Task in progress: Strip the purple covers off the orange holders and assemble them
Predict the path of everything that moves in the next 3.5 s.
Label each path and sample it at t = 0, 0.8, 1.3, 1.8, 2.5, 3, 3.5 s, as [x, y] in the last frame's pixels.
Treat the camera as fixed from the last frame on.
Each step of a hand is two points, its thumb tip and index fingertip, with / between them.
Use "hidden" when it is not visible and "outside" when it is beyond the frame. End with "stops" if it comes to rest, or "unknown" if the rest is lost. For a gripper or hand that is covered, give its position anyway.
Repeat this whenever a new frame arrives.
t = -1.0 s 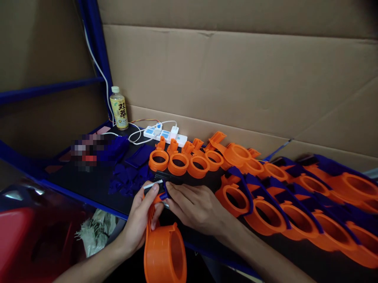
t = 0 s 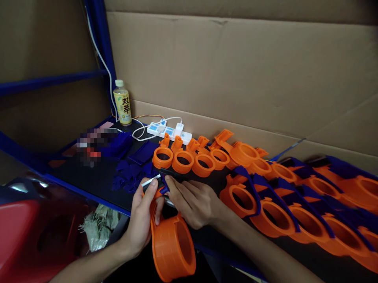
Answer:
orange tape holder: [170, 238] [160, 229] [159, 230] [157, 223] [147, 222] [147, 226] [154, 232]
small purple cap: [164, 186] [172, 167] hidden hidden hidden hidden hidden
serrated metal blade: [151, 180] [147, 176] [143, 177] [150, 174] [169, 202] [168, 201] [172, 203]
black roller: hidden [154, 178] [151, 179] [151, 179] [149, 173] [153, 177] [167, 183]
left hand: [156, 180]/[157, 191] [152, 171]/[154, 183] [147, 174]/[154, 182] [159, 173]/[159, 179] [146, 171]/[147, 177] [153, 173]/[152, 178] [164, 180]/[163, 185]
right hand: [174, 195]/[167, 181] [180, 168]/[174, 162] [149, 178]/[149, 176] [160, 165]/[154, 164] [183, 208]/[178, 208] [181, 204]/[174, 201] [178, 188]/[171, 179]

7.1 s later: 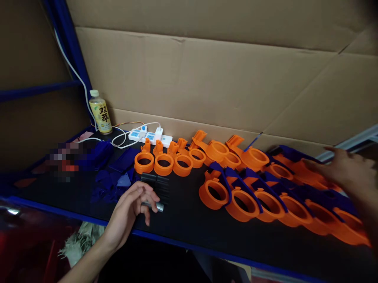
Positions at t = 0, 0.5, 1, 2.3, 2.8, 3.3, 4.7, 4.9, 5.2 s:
orange tape holder: [310, 172] [306, 168] [306, 154] [146, 242] [132, 246] [126, 240] [129, 233] [127, 241] [124, 242]
large purple cover: [295, 155] [293, 154] [299, 137] [168, 190] [128, 154] hidden [120, 158] stops
small purple cap: hidden hidden hidden [128, 199] [133, 198] [128, 192] [137, 181] [129, 179] [119, 177]
left hand: [144, 187]/[151, 190] [145, 188]/[153, 191] [148, 190]/[157, 193] [132, 196]/[145, 186] [134, 200]/[145, 186] [122, 183]/[140, 178] [122, 179]/[129, 193] [122, 180]/[133, 183] [128, 185]/[136, 188]
right hand: [302, 156]/[327, 150] [298, 162]/[310, 158] [301, 151]/[318, 147] [171, 174]/[172, 185] [141, 137]/[140, 128] unknown

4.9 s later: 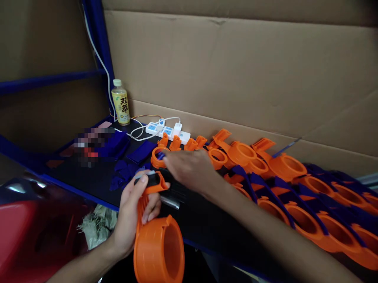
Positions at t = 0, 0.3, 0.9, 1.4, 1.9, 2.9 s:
orange tape holder: [157, 242] [152, 242] [152, 232] [146, 227] [144, 227] [149, 219]
small purple cap: [148, 173] [137, 170] hidden hidden hidden hidden
serrated metal blade: [145, 176] [145, 180] [147, 175] [168, 184] [166, 200] [170, 203]
black roller: [153, 180] [151, 185] [150, 181] [148, 180] [150, 180] [165, 183]
left hand: [144, 175]/[154, 178] [148, 180]/[156, 184] [152, 177]/[156, 180] [153, 179]/[155, 175] [154, 177]/[155, 175] [143, 171]/[151, 173]

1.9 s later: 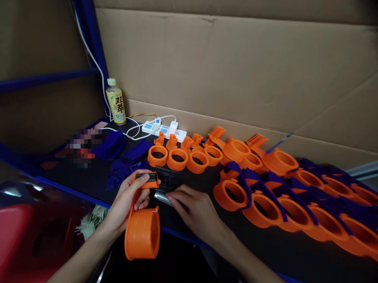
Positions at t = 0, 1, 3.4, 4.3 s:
orange tape holder: [142, 225] [147, 217] [260, 153] [260, 153]
orange tape holder: [307, 179] [307, 179] [354, 161] [175, 239]
large purple cover: [305, 166] [305, 166] [359, 138] [172, 198]
black roller: [146, 178] [161, 180] hidden hidden
left hand: [150, 175]/[151, 173] [139, 169]/[148, 171] [167, 192]/[184, 194] [163, 193]/[164, 179]
right hand: [171, 197]/[166, 195] [169, 190]/[164, 178] [342, 163]/[367, 151] [182, 203]/[175, 192]

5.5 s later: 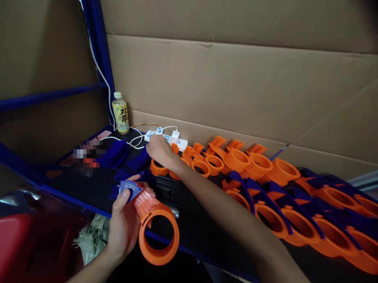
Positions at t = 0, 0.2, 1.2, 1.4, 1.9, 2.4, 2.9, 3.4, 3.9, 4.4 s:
orange tape holder: [156, 229] [159, 224] [166, 255] [159, 255] [154, 251] [155, 246] [149, 234] [149, 239] [146, 239] [146, 231]
small purple cap: [130, 189] [135, 186] [168, 202] [187, 170] [134, 175] hidden hidden hidden hidden hidden
serrated metal blade: hidden hidden [155, 192] [146, 191] [144, 188] [149, 188] [163, 197] [163, 207] [169, 211] hidden
black roller: hidden hidden [155, 198] [153, 196] [150, 194] [150, 194] [142, 185] [147, 187] [166, 189] [162, 192]
left hand: [126, 185]/[137, 176] [124, 180]/[140, 172] [155, 189]/[158, 194] [147, 190]/[152, 190] [147, 187]/[153, 190] [156, 188]/[157, 188] [145, 182]/[149, 181] [149, 185]/[152, 182] [148, 183]/[151, 183] [137, 182]/[145, 179]
right hand: [152, 143]/[151, 143] [149, 146]/[149, 147] [181, 198]/[172, 177] [190, 171]/[182, 162] [140, 185]/[133, 171] [155, 183]/[150, 186] [172, 198]/[167, 199] [171, 210]/[167, 210] [171, 197]/[168, 187] [167, 195]/[165, 187]

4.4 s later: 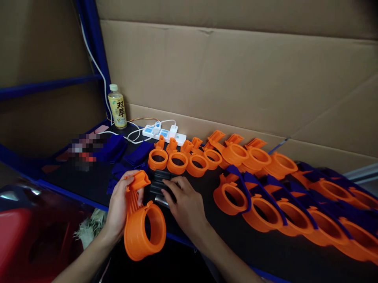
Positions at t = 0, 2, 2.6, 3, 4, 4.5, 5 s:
orange tape holder: [144, 223] hidden [313, 183] stops
orange tape holder: [331, 192] hidden hidden [351, 171] [187, 258] [189, 269] [177, 271]
large purple cover: [320, 176] hidden hidden [361, 146] [188, 214] [191, 220] [190, 230]
left hand: [134, 175]/[142, 173] [164, 193]/[172, 200] [165, 195]/[174, 202] [171, 204]/[184, 194] [178, 207]/[173, 200] [183, 214]/[176, 208] [180, 215]/[172, 207]

